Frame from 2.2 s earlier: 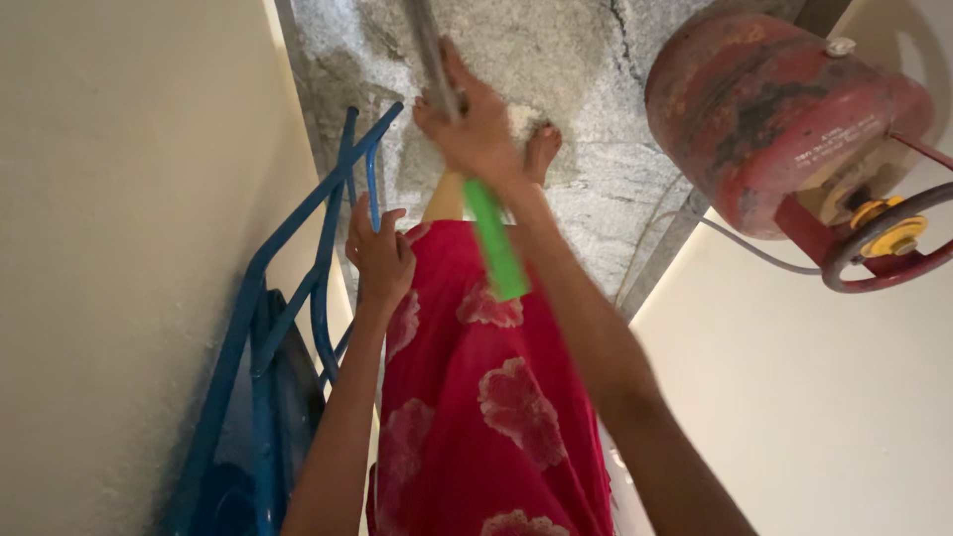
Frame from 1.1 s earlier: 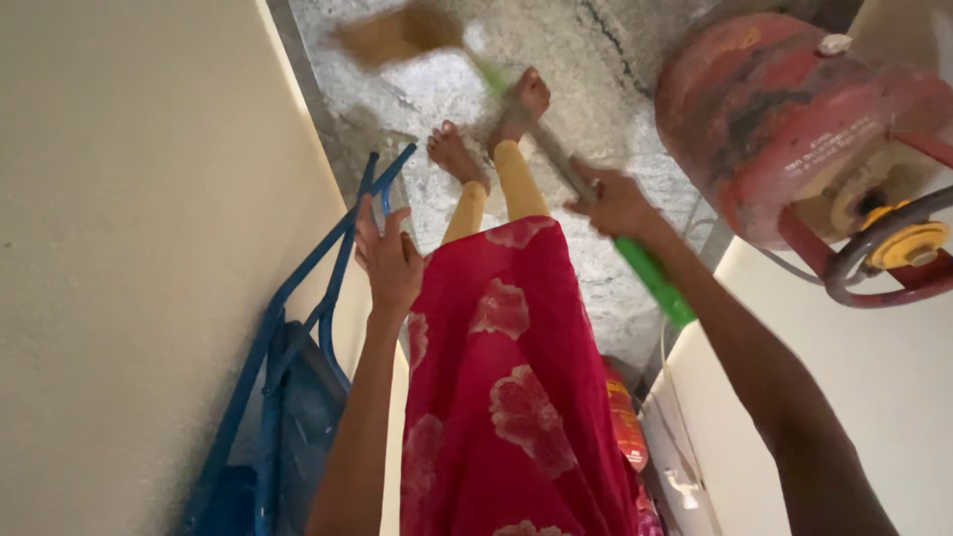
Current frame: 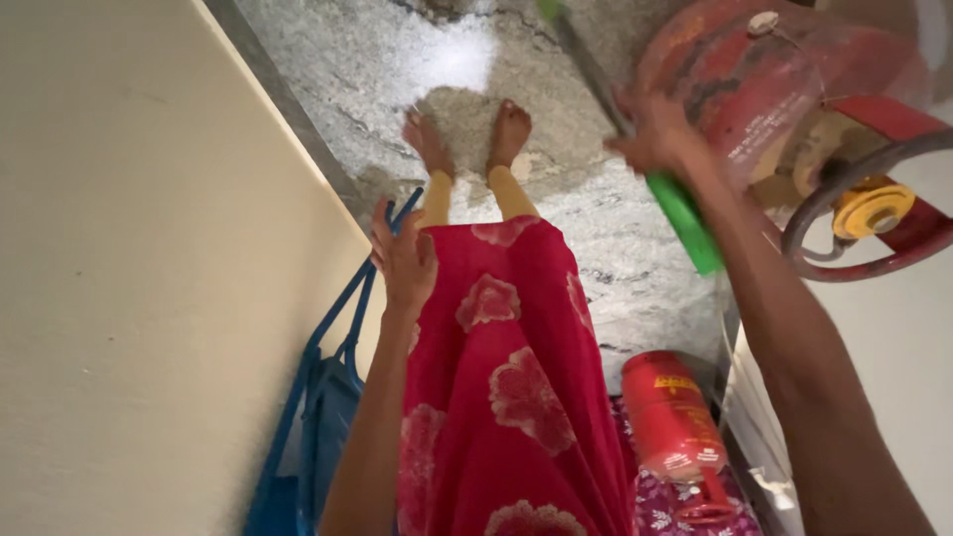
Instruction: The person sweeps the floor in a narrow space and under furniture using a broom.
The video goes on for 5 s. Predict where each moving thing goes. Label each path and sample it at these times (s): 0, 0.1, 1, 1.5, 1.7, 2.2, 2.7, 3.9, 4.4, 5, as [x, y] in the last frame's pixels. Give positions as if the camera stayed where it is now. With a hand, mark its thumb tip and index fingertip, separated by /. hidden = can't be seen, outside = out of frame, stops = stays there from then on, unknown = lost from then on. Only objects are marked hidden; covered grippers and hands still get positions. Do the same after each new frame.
broom with metal shaft and green grip: [584, 63] [586, 18] [397, 192] outside [337, 126] [428, 148] outside outside [499, 22] outside
left hand: [425, 239]/[423, 214] [428, 227]/[421, 202] [258, 93]/[258, 77] [278, 59]/[277, 41] [285, 68]/[284, 49] [316, 96]/[313, 69] [273, 91]/[270, 70] [283, 96]/[281, 67] [310, 112]/[306, 84] [407, 18]/outside
right hand: [609, 142]/[618, 93] [597, 86]/[603, 29] [388, 227]/[382, 248] [247, 30]/[256, 46] [229, 235]/[246, 223] [392, 188]/[396, 190] [248, 35]/[272, 35] outside [443, 53]/[460, 74] outside

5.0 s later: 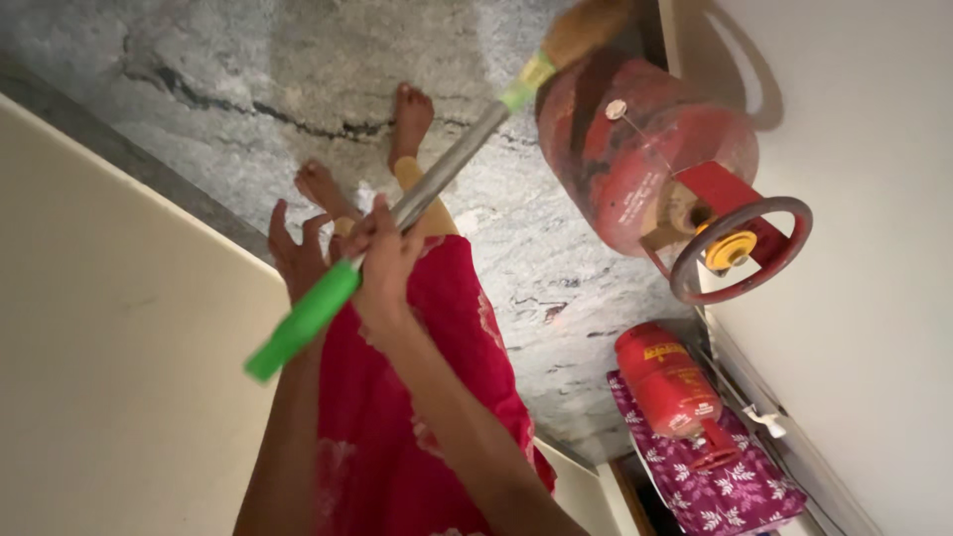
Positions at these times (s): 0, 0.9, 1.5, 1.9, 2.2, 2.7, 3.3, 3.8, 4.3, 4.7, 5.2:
broom with metal shaft and green grip: [454, 159] [571, 17] outside [417, 112] [385, 61] outside outside outside [375, 134] outside [281, 144]
left hand: [340, 240]/[324, 215] [331, 214]/[320, 190] [216, 123]/[199, 91] [219, 120]/[202, 88] [234, 139]/[223, 107] [183, 130]/[166, 100] [202, 136]/[187, 106] [194, 154]/[182, 128] [214, 145]/[194, 113] [190, 155]/[175, 133] [198, 141]/[179, 115]
right hand: [379, 200]/[386, 209] [526, 31]/[518, 43] outside [338, 193]/[374, 170] [338, 125]/[362, 120] [208, 43]/[271, 7] outside/[433, 36] outside [338, 178]/[359, 191] [134, 10]/[175, 1] [222, 236]/[261, 242]

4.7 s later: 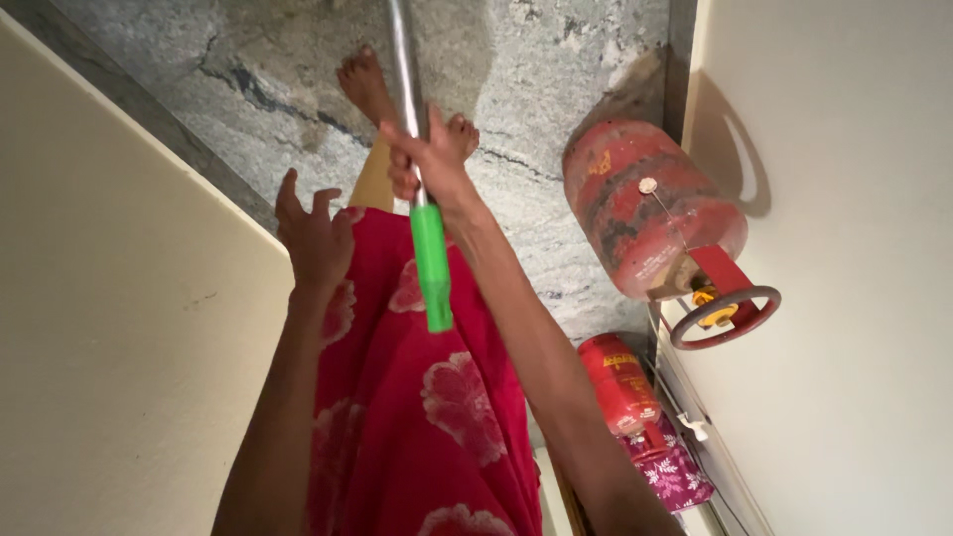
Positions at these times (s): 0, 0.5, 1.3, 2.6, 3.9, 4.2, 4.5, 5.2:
broom with metal shaft and green grip: [405, 67] [459, 242] [470, 150] [519, 140] outside hidden hidden hidden
left hand: [344, 215]/[336, 195] [354, 205]/[345, 184] [341, 185]/[328, 163] [318, 169]/[299, 146] [402, 21]/outside outside outside outside
right hand: [385, 144]/[398, 126] [413, 310]/[431, 312] [398, 253]/[422, 223] [486, 178]/[492, 196] outside outside unknown

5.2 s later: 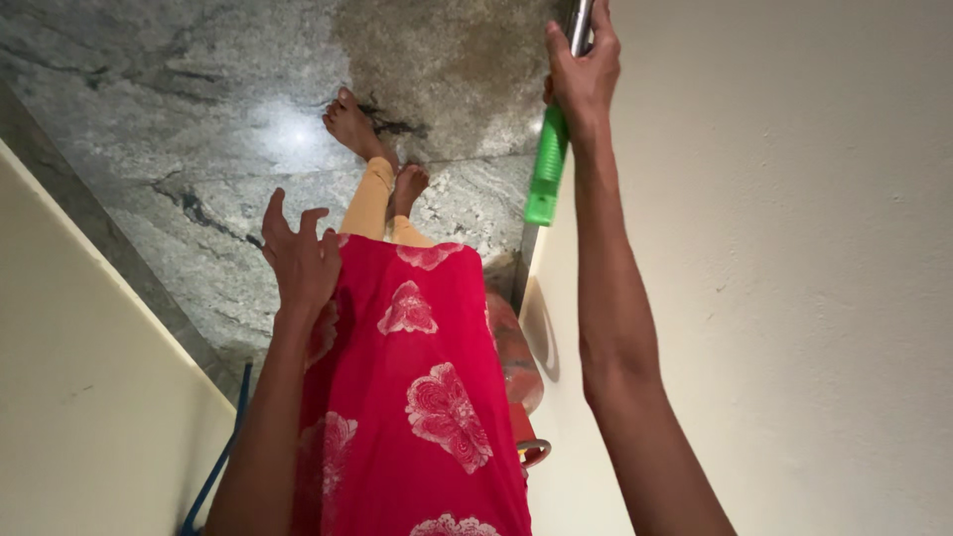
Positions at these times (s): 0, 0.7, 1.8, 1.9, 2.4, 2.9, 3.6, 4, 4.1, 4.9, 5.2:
broom with metal shaft and green grip: [581, 22] [543, 24] [516, 53] [528, 65] [467, 70] [452, 201] [428, 256] [334, 174] [308, 109] [462, 13] [417, 29]
left hand: [331, 236]/[322, 217] [321, 244]/[311, 223] [321, 238]/[311, 220] [320, 232]/[309, 216] [329, 239]/[317, 224] [330, 237]/[321, 217] [318, 229]/[310, 209] [320, 234]/[306, 210] [318, 236]/[300, 210] [353, 224]/[339, 209] [426, 226]/[409, 212]
right hand: [550, 28]/outside [523, 31]/[539, 5] [516, 105]/[517, 93] [528, 140]/[513, 142] [480, 121]/[477, 112] [441, 242]/[431, 257] [392, 328]/[405, 312] [305, 247]/[328, 222] [288, 195]/[313, 171] [474, 109]/[481, 94] [549, 171]/[515, 59]

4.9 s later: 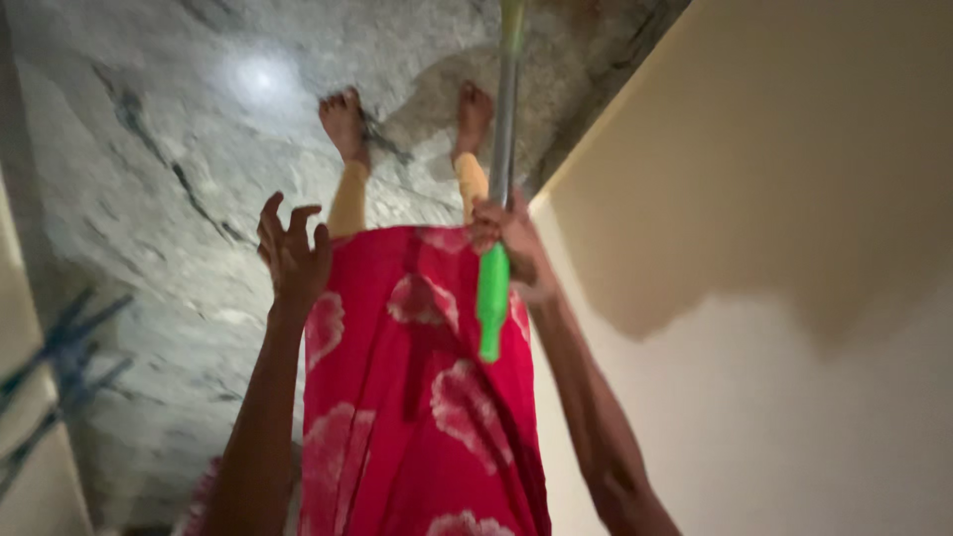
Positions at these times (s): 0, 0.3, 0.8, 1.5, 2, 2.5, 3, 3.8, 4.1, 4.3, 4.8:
broom with metal shaft and green grip: [505, 127] [480, 141] [485, 249] [538, 150] [479, 213] outside [418, 238] [392, 238] [364, 257] [408, 129] [402, 126]
left hand: [323, 228]/[316, 209] [388, 257]/[378, 239] [405, 282]/[386, 269] [429, 300]/[410, 292] [385, 323]/[366, 317] [416, 276]/[397, 269] [394, 304]/[382, 297] [355, 294]/[342, 286] [311, 313]/[297, 303] [323, 311]/[310, 302] [336, 306]/[324, 297]
right hand: [482, 198]/[490, 187] [525, 280]/[543, 205] [523, 283]/[527, 274] [617, 268]/[610, 201] [540, 256]/[531, 235] [663, 126]/[668, 41] [469, 276]/[461, 243] [483, 321]/[470, 263] [414, 299]/[397, 269] [479, 194]/[481, 191] [483, 260]/[482, 216]

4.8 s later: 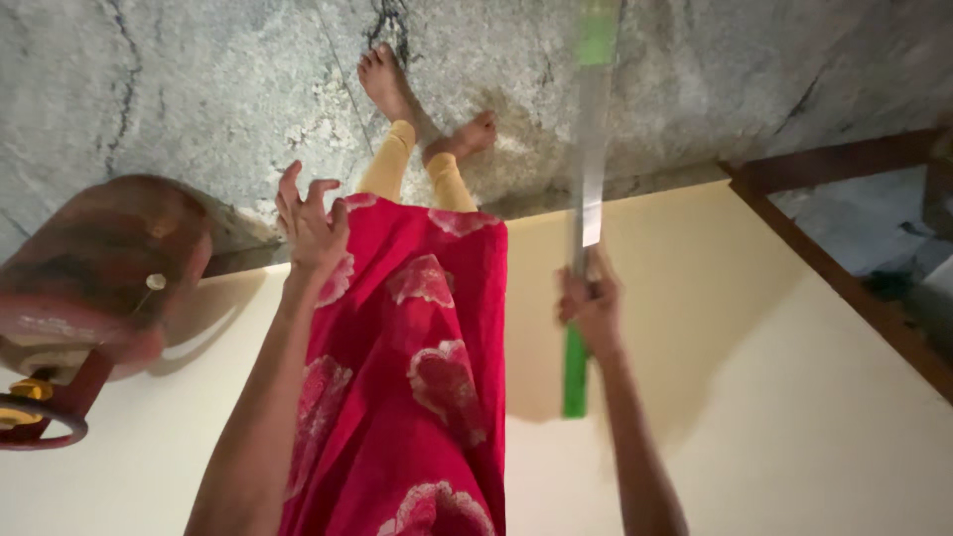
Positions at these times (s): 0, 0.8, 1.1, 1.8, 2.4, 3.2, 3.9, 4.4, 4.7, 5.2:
broom with metal shaft and green grip: [591, 149] [571, 58] [736, 75] [704, 106] [348, 190] outside outside [243, 106] [216, 61] [611, 22]
left hand: [338, 203]/[333, 185] [320, 201]/[316, 182] [318, 198]/[314, 180] [332, 197]/[328, 179] [301, 197]/[300, 176] [257, 206]/[255, 182] [304, 192]/[303, 169] [300, 194]/[297, 172] [293, 200]/[282, 180] [293, 206]/[294, 182]
right hand: [563, 275]/[579, 246] [562, 120]/[582, 89] [705, 127]/[727, 125] [659, 165]/[674, 143] [411, 281]/[401, 227] [205, 4]/outside outside [338, 268]/[335, 178] [244, 157]/[249, 66] [542, 138]/[614, 76]

